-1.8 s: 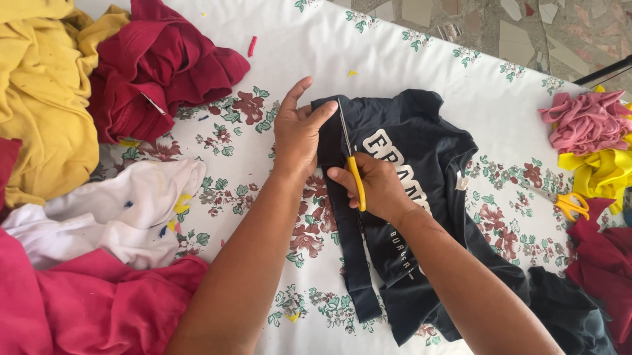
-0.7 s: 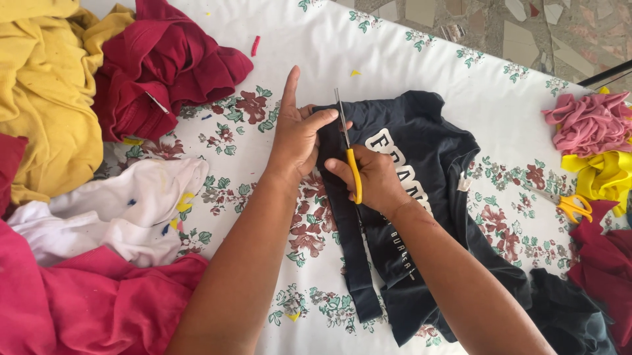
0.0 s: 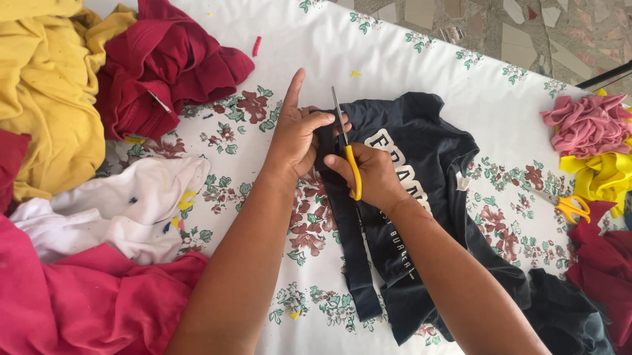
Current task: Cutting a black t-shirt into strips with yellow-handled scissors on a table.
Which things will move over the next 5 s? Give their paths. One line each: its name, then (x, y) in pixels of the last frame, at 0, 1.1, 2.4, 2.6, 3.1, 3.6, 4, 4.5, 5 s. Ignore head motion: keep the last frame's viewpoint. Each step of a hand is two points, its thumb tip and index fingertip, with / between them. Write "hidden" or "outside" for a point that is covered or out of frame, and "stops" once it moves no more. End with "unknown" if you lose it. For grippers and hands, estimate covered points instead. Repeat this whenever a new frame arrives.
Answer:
black printed t-shirt: (420, 199) (417, 194) (389, 189) (398, 187) (399, 187) (408, 195) (405, 189) stops
yellow-handled scissors: (349, 151) (579, 307) (514, 266) (476, 265) (459, 273) (410, 312) (430, 295) (439, 319) (412, 330)
black fabric strip: (348, 225) (461, 281) hidden hidden hidden hidden hidden hidden hidden
left hand: (334, 116)/(301, 71) (393, 261)/(431, 245) (345, 190)/(328, 150) (360, 180)/(360, 172) (339, 140)/(345, 128) (376, 293)/(382, 250) (370, 309)/(381, 236) (354, 273)/(340, 273) (383, 274)/(366, 277)
right hand: (330, 156)/(342, 165) (540, 299)/(573, 292) (496, 272)/(532, 254) (459, 278)/(486, 256) (434, 284)/(469, 257) (414, 314)/(416, 295) (431, 313)/(433, 292) (416, 341)/(410, 327) (403, 341)/(396, 350)

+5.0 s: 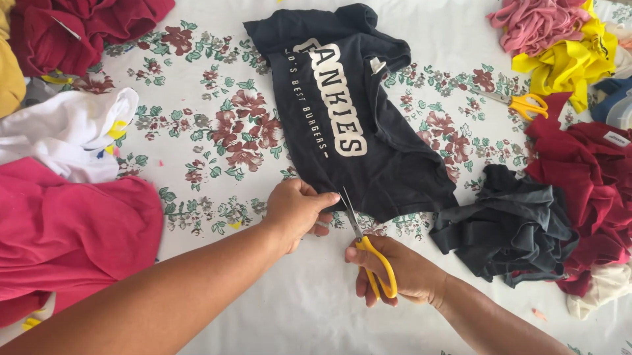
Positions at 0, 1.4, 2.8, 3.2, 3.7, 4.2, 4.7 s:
yellow-handled scissors: (361, 242) (364, 247) (357, 243) (355, 236) (356, 227) (361, 224) (353, 216)
left hand: (333, 197)/(316, 201) (337, 198)/(318, 180) (333, 206)/(306, 183) (337, 211)/(311, 184) (337, 212)/(306, 173) (335, 211)/(311, 171) (334, 212)/(326, 184)
right hand: (350, 249)/(350, 264) (347, 260)/(356, 277) (341, 253)/(354, 274) (338, 245)/(350, 267) (336, 234)/(349, 247) (344, 234)/(352, 251) (336, 221)/(346, 239)

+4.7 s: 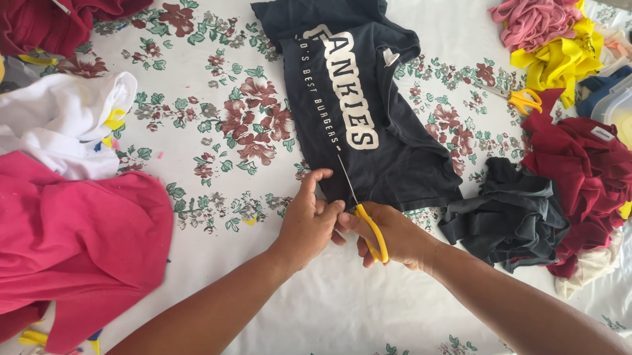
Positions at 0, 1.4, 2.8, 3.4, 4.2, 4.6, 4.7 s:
yellow-handled scissors: (358, 208) (364, 208) (357, 182) stops
left hand: (338, 203)/(329, 173) (339, 227)/(336, 214) (333, 227)/(354, 209) (332, 228)/(357, 218) (346, 234)/(350, 194) (343, 230)/(350, 196) (343, 230)/(351, 196)
right hand: (342, 214)/(349, 231) (347, 222)/(360, 232) (338, 191)/(353, 206) (339, 200)/(360, 208) stops

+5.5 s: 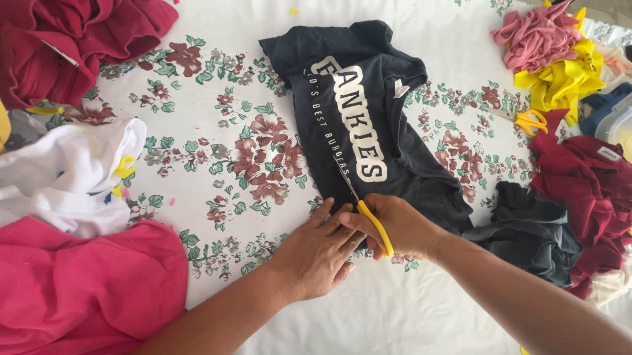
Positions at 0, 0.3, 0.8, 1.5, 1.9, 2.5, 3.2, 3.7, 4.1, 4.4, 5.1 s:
black printed t-shirt: (373, 136) (374, 137) (372, 137) (372, 137) (374, 138) (374, 146) (372, 145) (372, 148) (373, 145) (370, 150) (368, 148)
yellow-handled scissors: (360, 204) (358, 195) (351, 182) (348, 176) (346, 167) (356, 190) (354, 189) (348, 184) (349, 178) (338, 166) (337, 158)
left hand: (352, 265)/(360, 228) (352, 266)/(365, 228) (353, 264)/(365, 226) (353, 264)/(363, 230) (351, 266)/(362, 232) (355, 289)/(369, 255) (332, 227)/(340, 206) (331, 231)/(340, 209) (332, 228)/(347, 205) stops
right hand: (343, 217)/(362, 231) (340, 205)/(356, 222) (332, 191)/(348, 210) (330, 186)/(349, 202) (326, 172)/(344, 193) (340, 197)/(353, 214) (341, 200)/(348, 207) (334, 198)/(347, 203) (332, 192)/(343, 198) (318, 177)/(336, 186) (318, 162)/(332, 175)

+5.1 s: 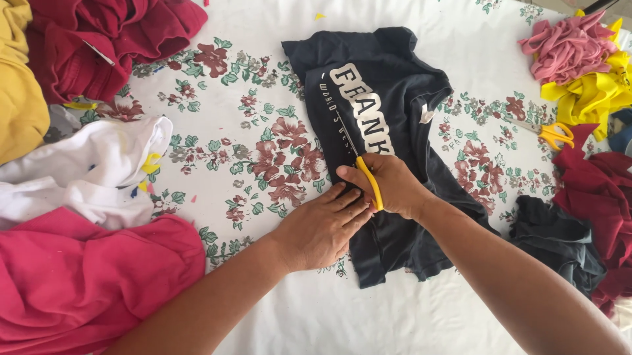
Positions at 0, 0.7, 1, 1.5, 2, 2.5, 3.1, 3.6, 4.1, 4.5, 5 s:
yellow-handled scissors: (359, 161) (355, 143) (352, 142) (364, 170) (362, 170) (361, 165) (360, 164) (358, 158) (354, 150) (355, 150) (349, 145)
left hand: (351, 233)/(372, 207) (351, 235)/(371, 210) (351, 234)/(371, 209) (337, 106)/(305, 89) (342, 128)/(328, 115) (347, 138)/(333, 120) (338, 118)/(323, 110) (336, 122)/(322, 109) (337, 128)/(320, 112) (329, 106)/(311, 97) (329, 108)/(306, 85)
right hand: (341, 165)/(354, 178) (334, 146)/(350, 167) (331, 150)/(350, 169) (350, 181)/(361, 196) (348, 181)/(353, 196) (346, 178)/(354, 192) (346, 179)/(355, 192) (345, 173)/(352, 186) (339, 164)/(352, 179) (341, 168)/(356, 181) (335, 162)/(346, 174)

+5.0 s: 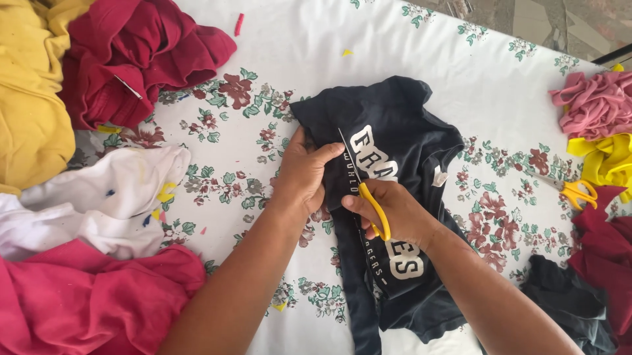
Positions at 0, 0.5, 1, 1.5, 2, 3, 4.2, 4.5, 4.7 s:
black printed t-shirt: (398, 207) (397, 207) (396, 207) (394, 210) (394, 212) (388, 211) stops
yellow-handled scissors: (362, 186) (363, 187) (361, 185) (360, 177) (359, 181) (352, 174) (343, 168) (343, 170) (342, 173)
left hand: (346, 148)/(326, 122) (339, 143)/(315, 122) (340, 144)/(321, 125) (342, 146)/(325, 131) (332, 145)/(322, 131) (326, 131)/(310, 111) (319, 144)/(291, 89) (313, 141)/(286, 88) (306, 123)/(278, 79)
right hand: (346, 202)/(356, 213) (347, 203)/(355, 213) (344, 202)/(358, 214) (345, 197)/(362, 207) (346, 200)/(355, 208) (337, 195)/(352, 203) (327, 187)/(337, 192) (327, 189)/(343, 197) (327, 194)/(340, 198)

